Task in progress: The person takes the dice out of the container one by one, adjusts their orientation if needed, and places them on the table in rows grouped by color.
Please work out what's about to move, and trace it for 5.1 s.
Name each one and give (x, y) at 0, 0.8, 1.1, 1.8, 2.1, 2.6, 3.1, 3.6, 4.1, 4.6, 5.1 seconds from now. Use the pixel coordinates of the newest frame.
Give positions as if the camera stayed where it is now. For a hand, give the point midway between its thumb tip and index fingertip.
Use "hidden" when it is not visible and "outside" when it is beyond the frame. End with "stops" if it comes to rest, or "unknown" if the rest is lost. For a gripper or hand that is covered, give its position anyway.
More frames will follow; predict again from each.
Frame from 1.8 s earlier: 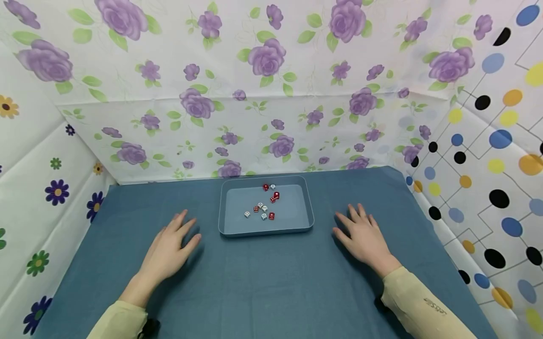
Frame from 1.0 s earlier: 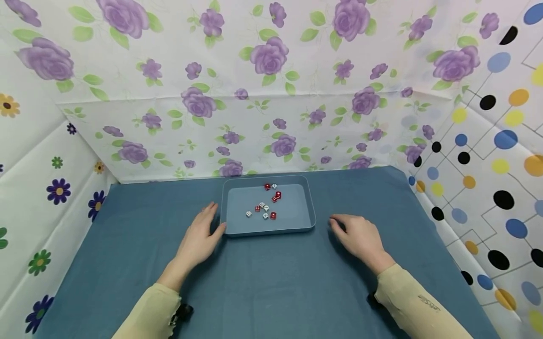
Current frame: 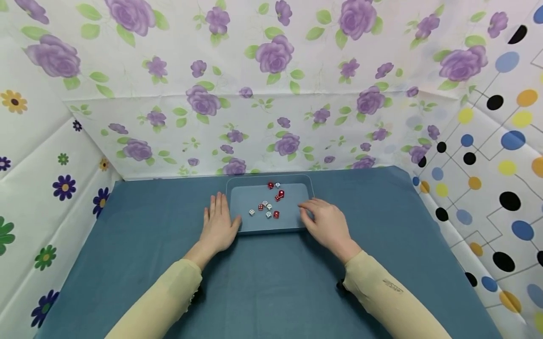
red die: (281, 193) (281, 193) (281, 193) (282, 193) (281, 193) (282, 194) (283, 195) (281, 201) (271, 215) (260, 229) (251, 246)
right hand: (296, 206) (285, 196) (282, 193) (277, 192) (278, 193) (279, 193) (280, 194) (277, 202) (267, 215) (258, 229) (249, 245)

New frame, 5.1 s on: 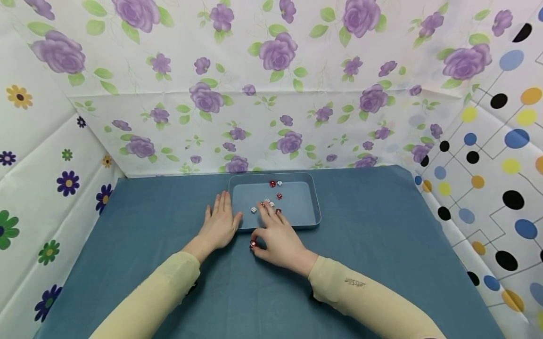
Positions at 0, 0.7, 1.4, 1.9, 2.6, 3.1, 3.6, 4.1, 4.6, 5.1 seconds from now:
right hand: (251, 242) (247, 249) (246, 248) (246, 248) (246, 247) (246, 242) (253, 227) (270, 211) (276, 210) (275, 211)

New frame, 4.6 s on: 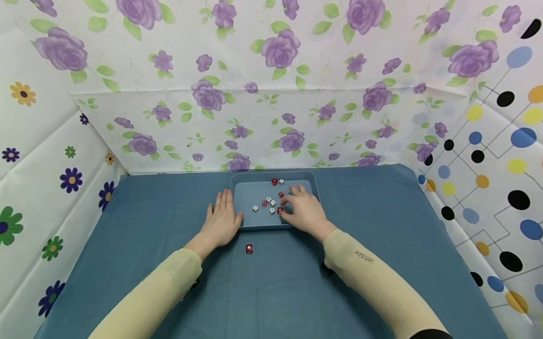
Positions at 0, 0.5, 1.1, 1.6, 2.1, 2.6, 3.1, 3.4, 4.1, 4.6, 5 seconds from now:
red die: (280, 210) (280, 211) (280, 210) (280, 210) (280, 210) (280, 210) (281, 211) (280, 209) (268, 222) (260, 241) (259, 247)

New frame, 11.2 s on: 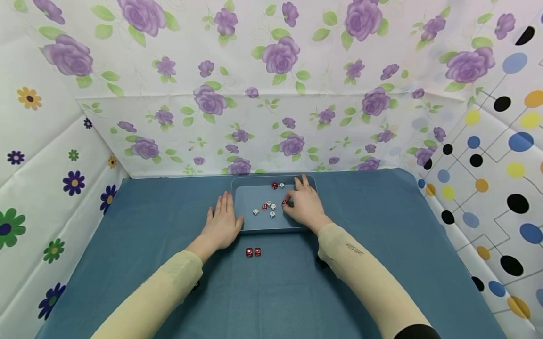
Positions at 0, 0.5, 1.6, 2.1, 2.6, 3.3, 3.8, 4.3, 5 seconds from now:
red die: (285, 202) (289, 203) (280, 218) (277, 230) (270, 245) (266, 249) stops
right hand: (282, 203) (286, 205) (278, 221) (274, 231) (267, 245) (264, 248) stops

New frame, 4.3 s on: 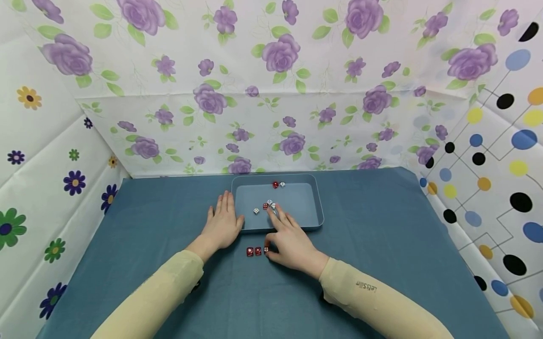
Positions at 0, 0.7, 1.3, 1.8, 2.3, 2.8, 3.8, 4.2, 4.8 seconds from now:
right hand: (264, 247) (264, 248) (261, 240) (263, 227) (266, 216) (264, 208) stops

